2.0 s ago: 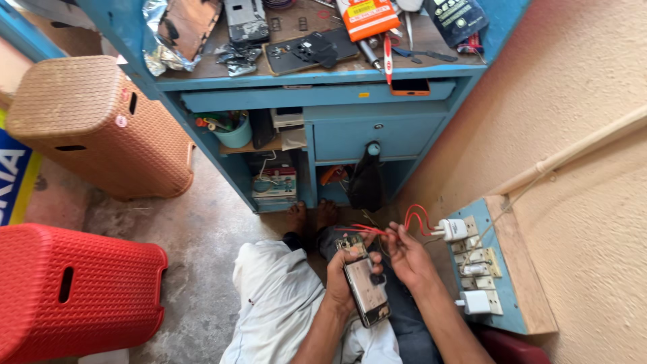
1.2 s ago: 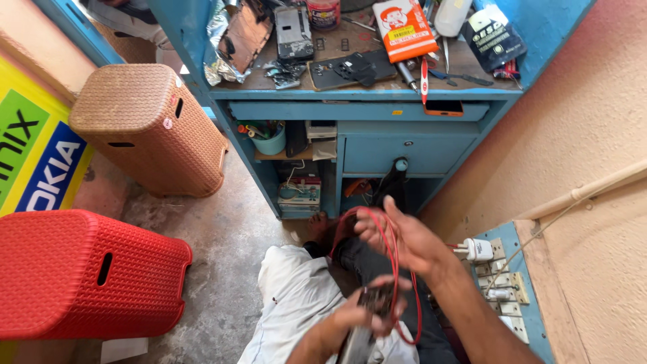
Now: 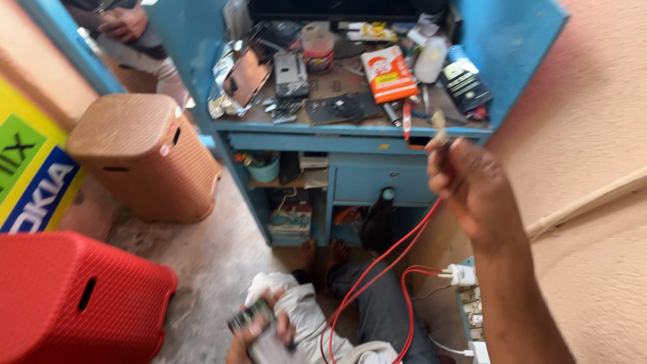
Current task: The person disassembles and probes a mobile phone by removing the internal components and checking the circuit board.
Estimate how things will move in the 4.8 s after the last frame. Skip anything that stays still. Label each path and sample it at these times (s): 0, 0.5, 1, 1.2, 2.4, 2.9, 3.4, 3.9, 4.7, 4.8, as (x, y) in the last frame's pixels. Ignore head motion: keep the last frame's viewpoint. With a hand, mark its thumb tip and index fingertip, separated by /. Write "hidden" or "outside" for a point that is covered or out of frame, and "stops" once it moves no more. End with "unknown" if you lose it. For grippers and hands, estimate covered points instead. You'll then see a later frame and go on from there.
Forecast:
smartphone with open back and black-orange screen film: (263, 334) (254, 286) (254, 289) (253, 290) (324, 289) (331, 290) (319, 282) (309, 276) stops
red charging cable: (389, 258) outside outside outside outside outside outside (326, 363) stops
left hand: (246, 317)/(261, 284) (210, 275)/(224, 241) (212, 279)/(219, 241) (213, 281)/(217, 242) (310, 263)/(304, 246) (323, 265)/(319, 257) (315, 261)/(311, 252) (300, 258)/(299, 247) stops
right hand: (461, 145)/(434, 151) (323, 312)/(322, 301) (318, 312)/(316, 298) (314, 314)/(315, 300) (347, 303)/(336, 293) (347, 305)/(335, 298) (338, 306)/(328, 299) (329, 297)/(319, 290) stops

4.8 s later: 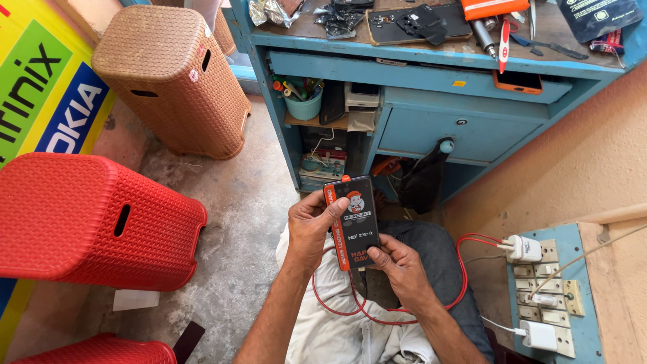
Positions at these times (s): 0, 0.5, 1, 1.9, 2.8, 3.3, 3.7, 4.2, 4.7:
red charging cable: (364, 314) (363, 317) (364, 318) (391, 321) (408, 315) (406, 312) (415, 300) (421, 311) (421, 311)
left hand: (345, 203)/(345, 194) (340, 200)/(342, 193) (335, 196)/(338, 190) (331, 198)/(332, 190) (333, 201)/(332, 194) (336, 200)/(336, 194) (344, 205)/(343, 198) stops
right hand: (372, 250)/(361, 239) (371, 251)/(359, 240) (365, 257)/(357, 253) (362, 257)/(351, 251) (505, 239)/(501, 236) (505, 259)/(500, 236) (471, 213)/(481, 231) (472, 223)/(482, 245) (474, 225)/(487, 252)

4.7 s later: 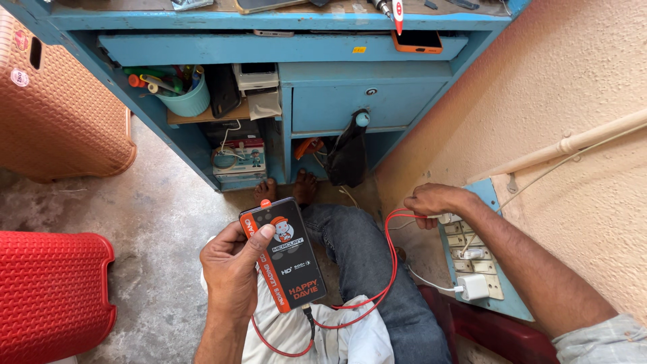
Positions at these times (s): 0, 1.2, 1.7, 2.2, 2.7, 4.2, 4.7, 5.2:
red charging cable: (376, 300) (373, 302) (372, 302) (367, 305) (368, 304) (355, 193) (344, 288) (375, 305)
right hand: (411, 202)/(427, 226) (403, 217)/(412, 212) (412, 222)/(421, 222) (413, 221)/(420, 222) (414, 222)/(422, 222) (402, 189)/(417, 168) (359, 268)/(337, 242) (399, 288)/(367, 222)

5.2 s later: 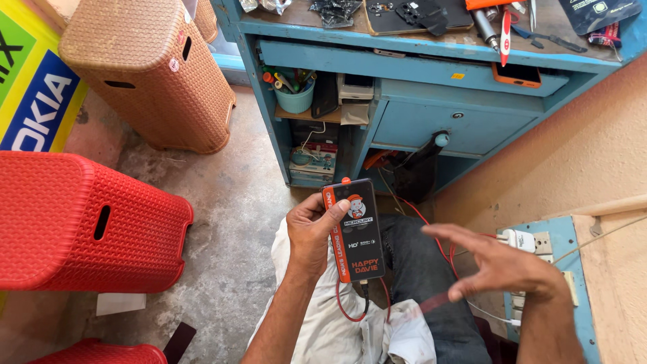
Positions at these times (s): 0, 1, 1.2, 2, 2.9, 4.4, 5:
smartphone with open back and black-orange screen film: (355, 231) (358, 233) (353, 232) (357, 233) (361, 227) (394, 230) (395, 231)
red charging cable: (425, 306) (388, 336) (389, 335) (391, 335) (388, 323) (396, 326) (397, 325)
left hand: (345, 205)/(345, 198) (338, 200)/(341, 193) (328, 198)/(335, 192) (336, 201)/(337, 186) (340, 200)/(341, 188) (362, 222)/(366, 210) (364, 235)/(369, 214)
right hand: (452, 295)/(429, 227) (380, 272)/(375, 256) (379, 277)/(374, 260) (391, 263)/(379, 257) (390, 252)/(377, 244) (424, 250)/(417, 239) (428, 250)/(419, 242)

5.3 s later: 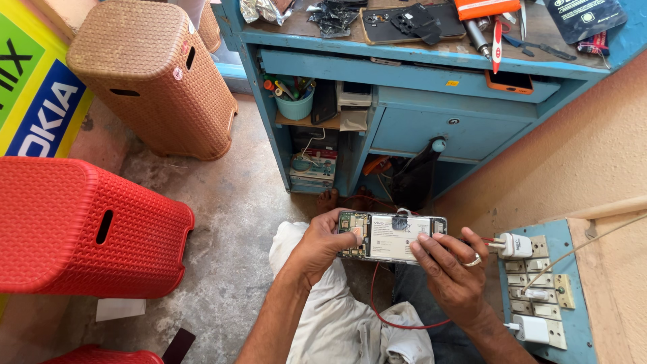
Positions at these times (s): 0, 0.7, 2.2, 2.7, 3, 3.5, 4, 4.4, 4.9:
left hand: (359, 237)/(363, 219) (357, 240)/(362, 222) (365, 239)/(359, 215) (367, 238)/(359, 205) (364, 239)/(357, 202) (364, 241)/(354, 205) (361, 241)/(353, 205) (360, 242)/(353, 206) (362, 233)/(357, 189)
right hand: (422, 254)/(411, 245) (423, 256)/(413, 246) (371, 226)/(371, 226) (373, 226)/(372, 224) (372, 225)/(371, 224) (370, 229)/(371, 227) (367, 227)/(366, 227) (368, 228)/(367, 229) (378, 211)/(372, 213)

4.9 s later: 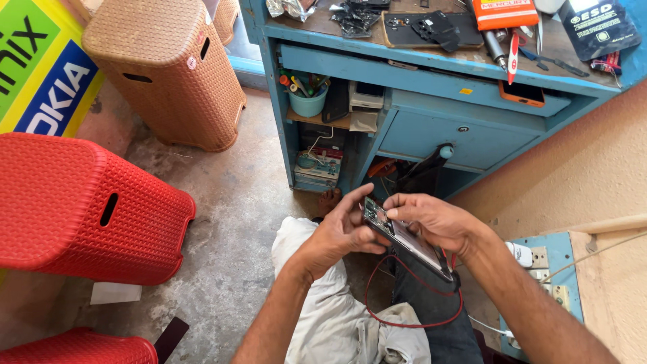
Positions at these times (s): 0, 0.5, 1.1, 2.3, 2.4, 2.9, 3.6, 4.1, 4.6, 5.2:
smartphone with open back and black-orange screen film: (406, 240) (408, 253) (395, 257) (376, 211) (373, 214) (375, 234) (369, 237) (369, 241) stops
left hand: (375, 231)/(370, 188) (382, 241)/(381, 231) (382, 234)/(380, 235) (377, 228)/(379, 197) (376, 226)/(380, 199) (370, 224)/(369, 194) (362, 216)/(366, 198) (362, 220)/(370, 204) (365, 220)/(372, 201) (372, 215)/(373, 202)
right hand: (389, 211)/(383, 212) (381, 234)/(370, 241) (384, 243)/(365, 245) (368, 240)/(393, 200) (367, 240)/(388, 199) (391, 207)/(385, 200) (381, 214)/(380, 209) (380, 220)/(380, 216) (388, 210)/(383, 208) (388, 210)/(381, 209)

